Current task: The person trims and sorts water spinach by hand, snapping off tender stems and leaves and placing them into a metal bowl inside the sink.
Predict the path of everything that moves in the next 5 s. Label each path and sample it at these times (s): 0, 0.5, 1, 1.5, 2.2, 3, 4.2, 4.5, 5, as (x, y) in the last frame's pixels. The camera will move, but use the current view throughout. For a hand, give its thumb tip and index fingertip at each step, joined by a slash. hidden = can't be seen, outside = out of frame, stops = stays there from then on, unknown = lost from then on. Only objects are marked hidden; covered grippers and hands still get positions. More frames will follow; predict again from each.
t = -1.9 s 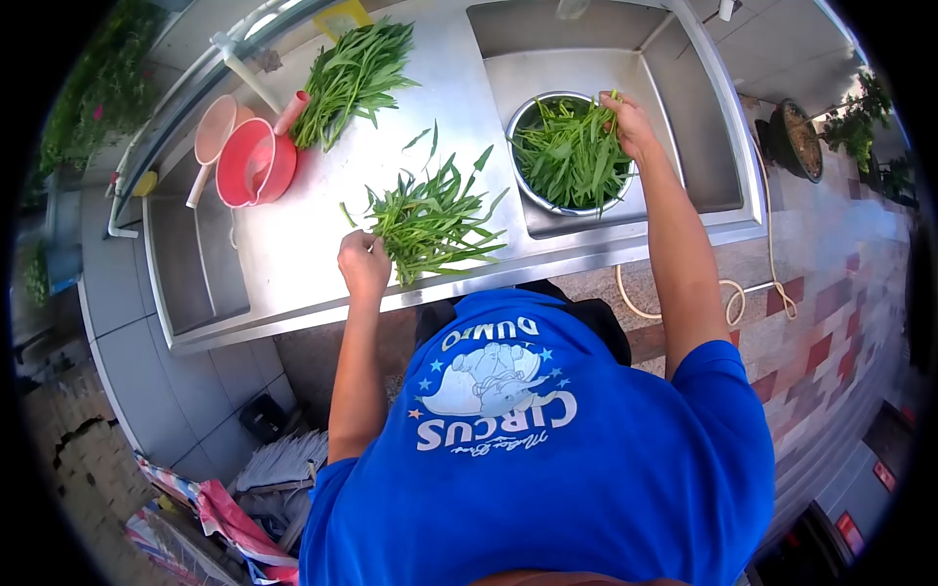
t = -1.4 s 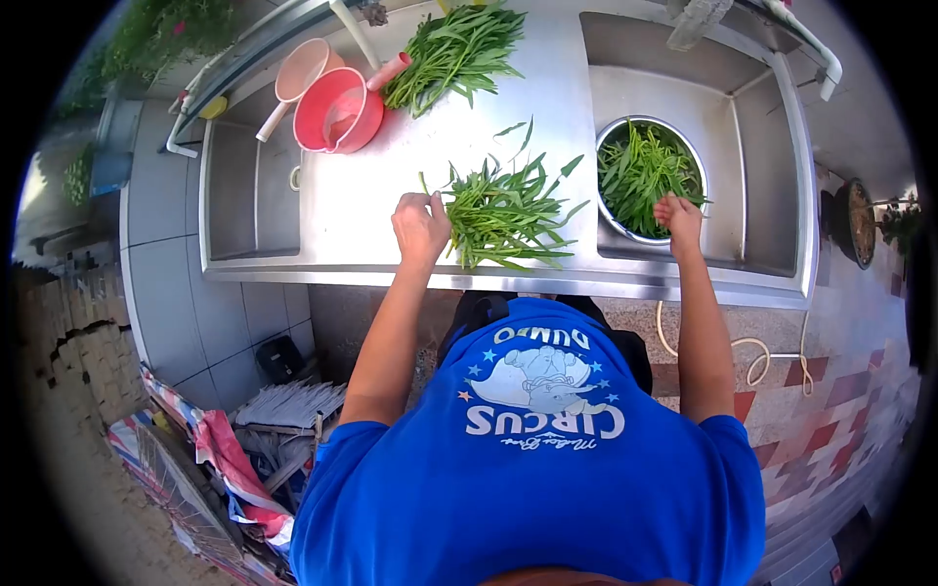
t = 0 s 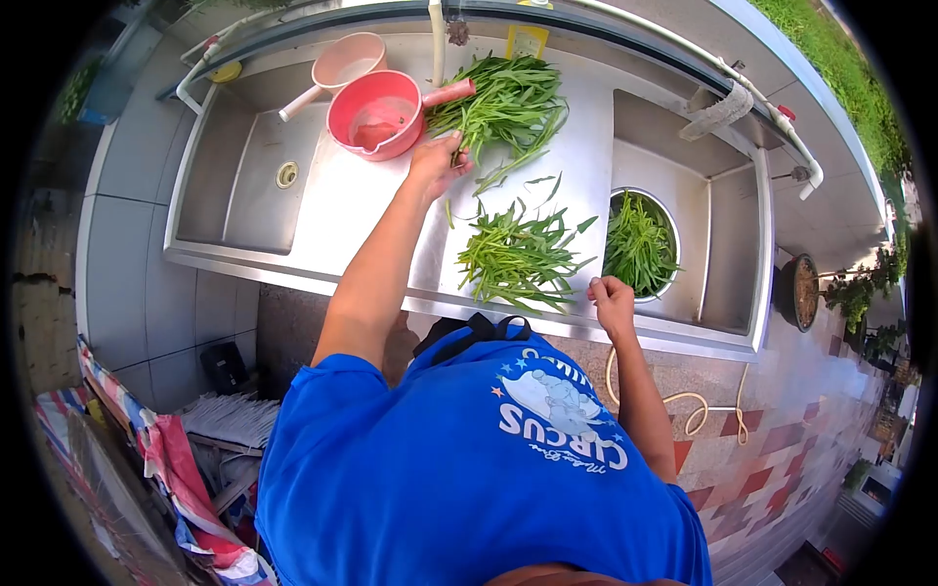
water spinach sprigs: (498, 120) (486, 143) (491, 135) (467, 107) (504, 163) (526, 186) (512, 239) (522, 272) (595, 297)
left hand: (458, 132)/(466, 138) (447, 175)/(439, 175) (441, 163)/(440, 167) (433, 148)/(453, 158) (472, 211)/(486, 230) (484, 224)/(478, 236) (498, 260)/(491, 259) (502, 263)/(495, 263) (521, 238)/(505, 208)
right hand: (593, 280)/(590, 289) (598, 282)/(594, 292) (595, 287)/(590, 297) (587, 267)/(582, 275) (507, 217)/(492, 200) (556, 205)/(560, 203) (533, 242)/(529, 224) (534, 258)/(532, 248) (606, 244)/(602, 250)

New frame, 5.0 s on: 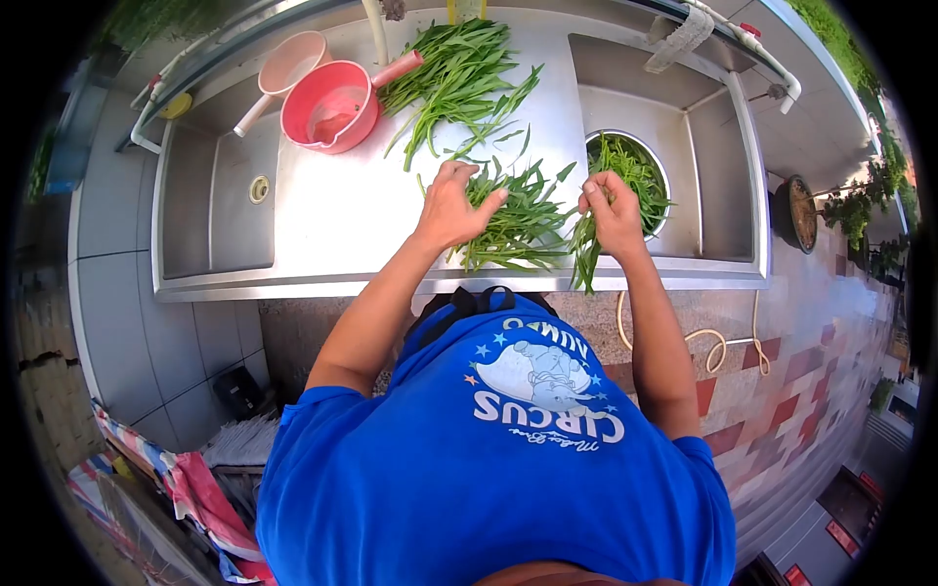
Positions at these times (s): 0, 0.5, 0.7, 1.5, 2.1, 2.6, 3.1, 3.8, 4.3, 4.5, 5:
water spinach sprigs: (586, 242) (593, 248) (603, 229) (557, 211) (557, 246) (546, 257) (624, 209) (629, 186) hidden hidden hidden
water spinach stalk: (501, 111) (504, 113) (501, 130) (488, 164) (486, 186) (511, 197) (627, 204) (633, 187) hidden hidden hidden
water spinach sprigs: hidden hidden hidden hidden hidden hidden hidden (451, 87) (475, 91) (492, 106) (486, 112)
left hand: (497, 195)/(475, 168) (454, 156)/(453, 154) (458, 168)/(456, 167) (437, 196)/(442, 193) (477, 195)/(481, 196) (501, 195)/(503, 196) (498, 206)/(496, 192) (428, 123)/(417, 126) (451, 131)/(461, 133) (456, 148)/(467, 150) (458, 188)/(468, 186)
right hand: (587, 184)/(585, 192) (589, 189)/(583, 191) (585, 166)/(579, 162) (544, 151)/(544, 159) (496, 199)/(503, 194) (509, 204)/(516, 207) (628, 157)/(623, 160) (642, 178)/(647, 175) (607, 164)/(607, 160) (563, 150)/(564, 141) (472, 180)/(471, 172)

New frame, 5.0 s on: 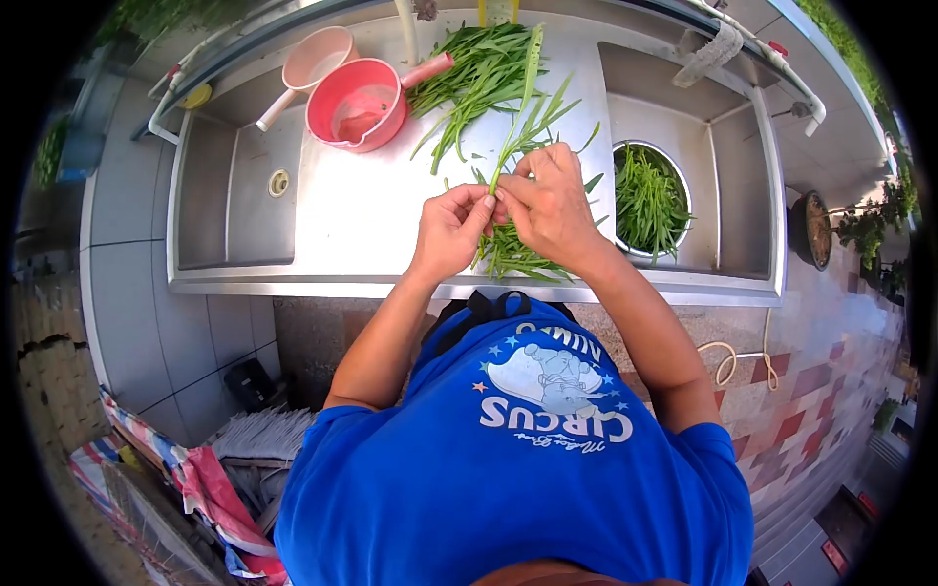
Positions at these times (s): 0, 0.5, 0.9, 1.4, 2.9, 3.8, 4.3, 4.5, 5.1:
water spinach sprigs: (525, 125) (521, 152) (548, 194) (591, 215) hidden hidden hidden hidden hidden
water spinach sprigs: hidden hidden hidden (477, 110) (504, 88) (488, 177) (493, 184) (504, 186) (546, 176)
left hand: (492, 200)/(501, 198) (488, 206)/(488, 198) (512, 231)/(511, 224) (506, 219)/(500, 228) (443, 152)/(440, 146) (430, 219)/(434, 215) (445, 207)/(452, 196) (456, 202)/(459, 186) (488, 188)/(490, 180)
right hand: (508, 194)/(508, 186) (528, 192)/(533, 188) (530, 234)/(529, 224) (598, 216)/(600, 209) (637, 178)/(640, 168) (518, 163)/(515, 155) (521, 174)/(523, 166) (534, 172)/(536, 167) (578, 160)/(576, 164)

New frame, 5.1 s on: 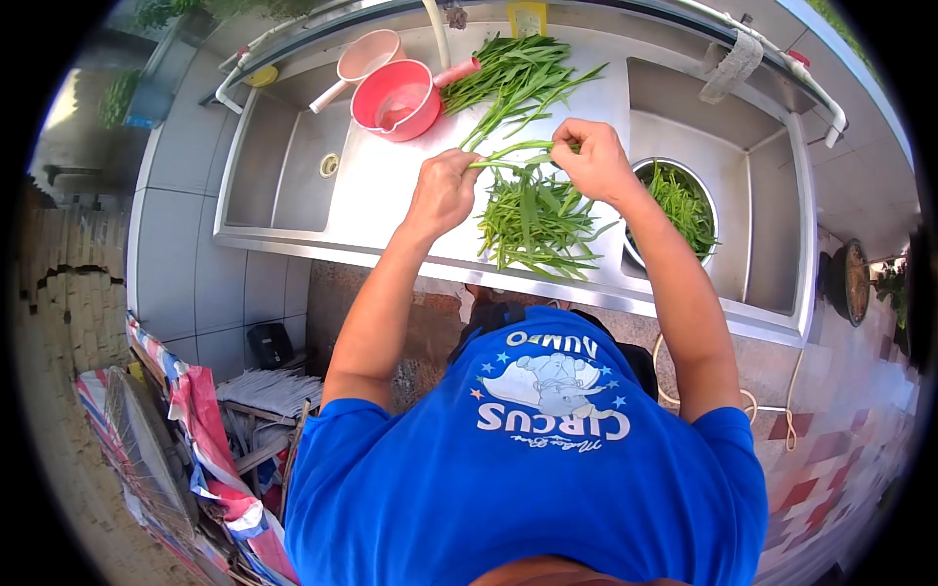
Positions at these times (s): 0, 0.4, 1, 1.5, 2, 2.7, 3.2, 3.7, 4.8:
water spinach sprigs: (528, 158) (542, 136) (530, 162) (567, 219) (589, 246) (681, 213) (667, 199) hidden hidden
water spinach stalk: hidden hidden hidden (557, 90) (557, 90) (557, 90) (569, 90) (573, 149) (633, 216)
left hand: (475, 165)/(479, 160) (482, 148)/(484, 145) (486, 151)/(487, 147) (510, 161)/(506, 163) (536, 197)/(527, 202) (523, 163)/(518, 154) (520, 131)/(520, 129) (517, 181)/(519, 177) (496, 184)/(483, 172)
right hand: (558, 144)/(558, 149) (583, 106)/(584, 102) (518, 139)/(522, 150) (551, 176)/(547, 185) (577, 172)/(573, 185) (705, 165)/(700, 171) (677, 195)/(677, 196) (582, 156)/(579, 151) (646, 171)/(641, 174)

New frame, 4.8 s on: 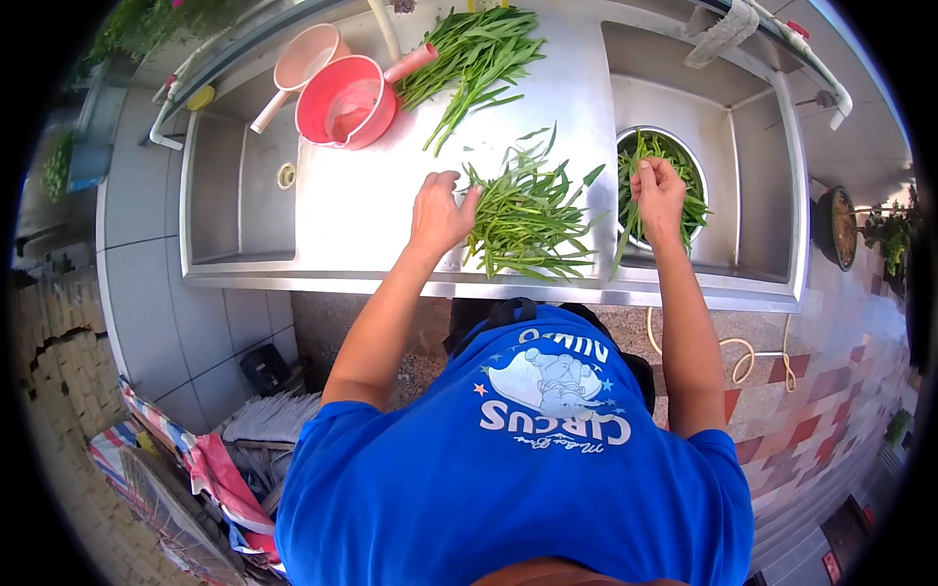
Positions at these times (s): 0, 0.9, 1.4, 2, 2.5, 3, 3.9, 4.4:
water spinach stalk: (630, 212) (655, 204) hidden hidden hidden hidden hidden hidden
water spinach sprigs: (469, 91) (445, 76) (503, 114) (535, 125) (554, 119) (579, 167) (598, 184) (554, 196)
left hand: (475, 193)/(458, 179) (425, 157)/(431, 161) (466, 206)/(473, 214) (480, 226)/(486, 233) (486, 214)/(493, 218) (477, 223)/(478, 222) (503, 214)/(501, 212) (520, 214)/(516, 215)
right hand: (642, 163)/(636, 165) (679, 185)/(677, 184) (618, 149)/(623, 138) (599, 181)/(588, 163) (605, 167)/(597, 174) (609, 172)/(612, 168) (616, 148)/(611, 162) (557, 214)/(560, 197)

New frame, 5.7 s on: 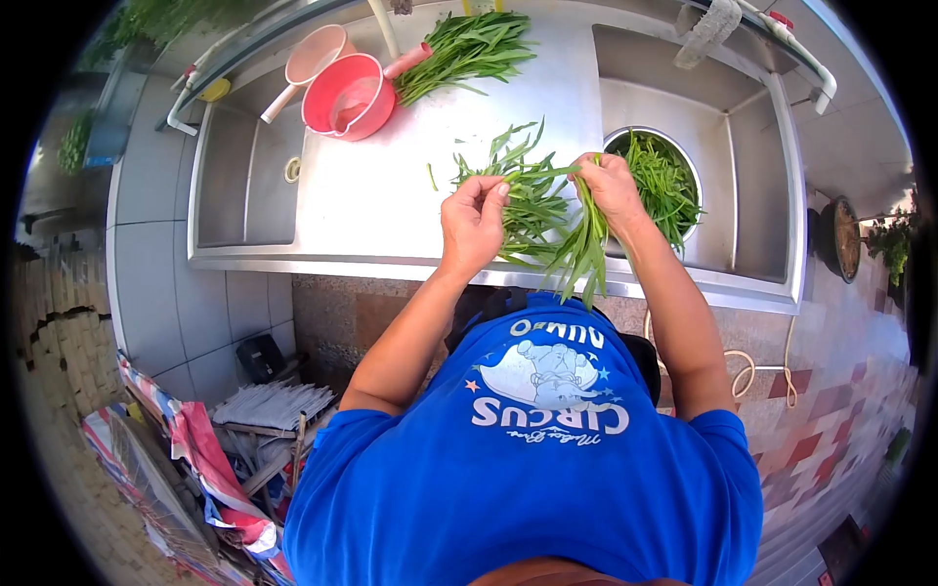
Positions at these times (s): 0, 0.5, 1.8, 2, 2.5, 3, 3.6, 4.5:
red plastic water ladle: (349, 97) (356, 90) (328, 143) stops
water spinach sprigs: (583, 227) (684, 191) (654, 188) stops
water spinach sprigs: hidden hidden hidden (449, 49) (449, 49) (456, 50) (469, 56) (426, 21)
left hand: (506, 189)/(506, 187) (404, 141)/(387, 123) (357, 150)/(348, 151) (382, 114)/(370, 107) (408, 87)/(403, 86) (418, 77)/(420, 80) (422, 96)/(418, 100) (407, 63)/(419, 74)
right hand: (575, 170)/(570, 180) (719, 138)/(710, 141) (659, 234)/(664, 236) (658, 231)/(662, 236) (652, 241)/(659, 242) (648, 241)/(654, 243) (645, 242)/(652, 244) (558, 217)/(564, 215)

